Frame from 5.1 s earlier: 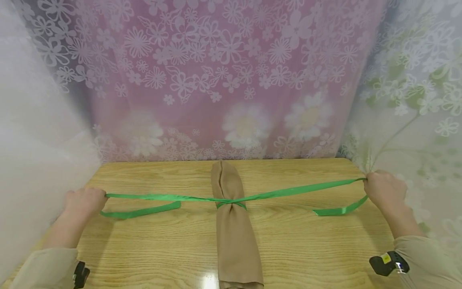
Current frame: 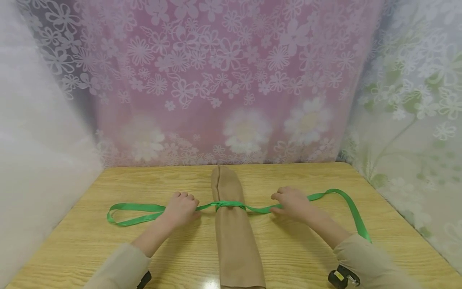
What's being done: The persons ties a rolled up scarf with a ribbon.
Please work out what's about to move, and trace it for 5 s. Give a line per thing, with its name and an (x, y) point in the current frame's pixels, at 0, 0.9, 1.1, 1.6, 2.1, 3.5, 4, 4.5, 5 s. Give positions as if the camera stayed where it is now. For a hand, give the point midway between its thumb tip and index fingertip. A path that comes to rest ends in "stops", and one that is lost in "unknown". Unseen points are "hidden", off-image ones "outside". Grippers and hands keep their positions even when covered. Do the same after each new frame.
left hand: (202, 212) (201, 210) (198, 206) (194, 206) (188, 209) (193, 186) (197, 175) (198, 174) (202, 172)
right hand: (277, 205) (263, 205) (269, 203) (280, 202) (283, 201) (275, 177) (272, 173) (270, 171) (262, 173)

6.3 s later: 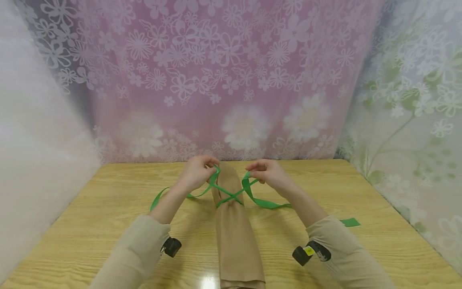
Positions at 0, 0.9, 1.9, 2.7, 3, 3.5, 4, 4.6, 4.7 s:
left hand: (223, 167) (238, 159) (247, 159) (244, 162) (242, 163) stops
right hand: (253, 171) (245, 162) (241, 164) (241, 165) (242, 173) (241, 173) (243, 175) (242, 170) (242, 169)

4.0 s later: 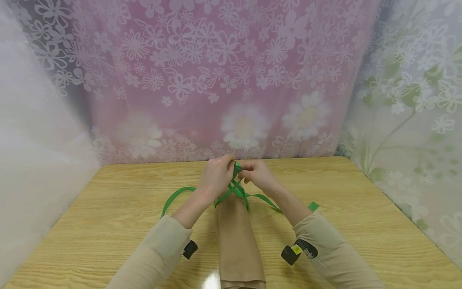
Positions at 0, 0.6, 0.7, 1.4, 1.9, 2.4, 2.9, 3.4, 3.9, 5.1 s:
left hand: (240, 161) (238, 161) (239, 162) (241, 164) (238, 166) (235, 166) (233, 166) (232, 166) (231, 168) (225, 175)
right hand: (242, 174) (240, 169) (241, 169) (240, 174) (238, 176) (237, 172) (234, 167) (237, 165) (242, 166) (264, 173)

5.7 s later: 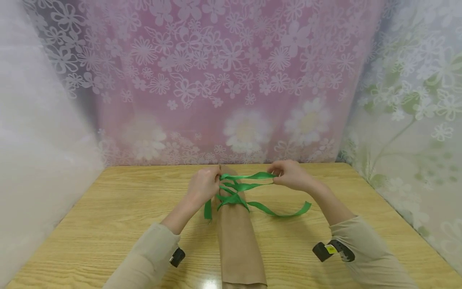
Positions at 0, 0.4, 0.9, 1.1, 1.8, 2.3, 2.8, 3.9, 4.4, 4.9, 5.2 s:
green satin ribbon: (236, 190) (235, 189) (235, 190) (235, 190) (233, 197) (231, 195) stops
left hand: (224, 177) (222, 177) (220, 178) (220, 177) (220, 177) (216, 178) (204, 182) (189, 196) (181, 193) (165, 188) (157, 188)
right hand: (274, 176) (281, 176) (289, 177) (292, 177) (300, 175) (307, 175) (315, 177) (330, 187) (331, 187) stops

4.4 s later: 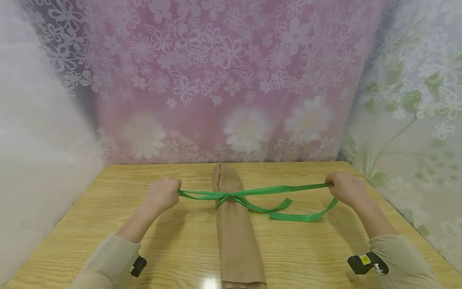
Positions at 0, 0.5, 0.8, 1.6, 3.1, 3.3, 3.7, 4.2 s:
left hand: (181, 192) (165, 187) (156, 187) (135, 184) (126, 196) stops
right hand: (332, 186) (333, 184) (334, 183) (340, 180) (353, 196) (354, 196) (357, 195) unknown

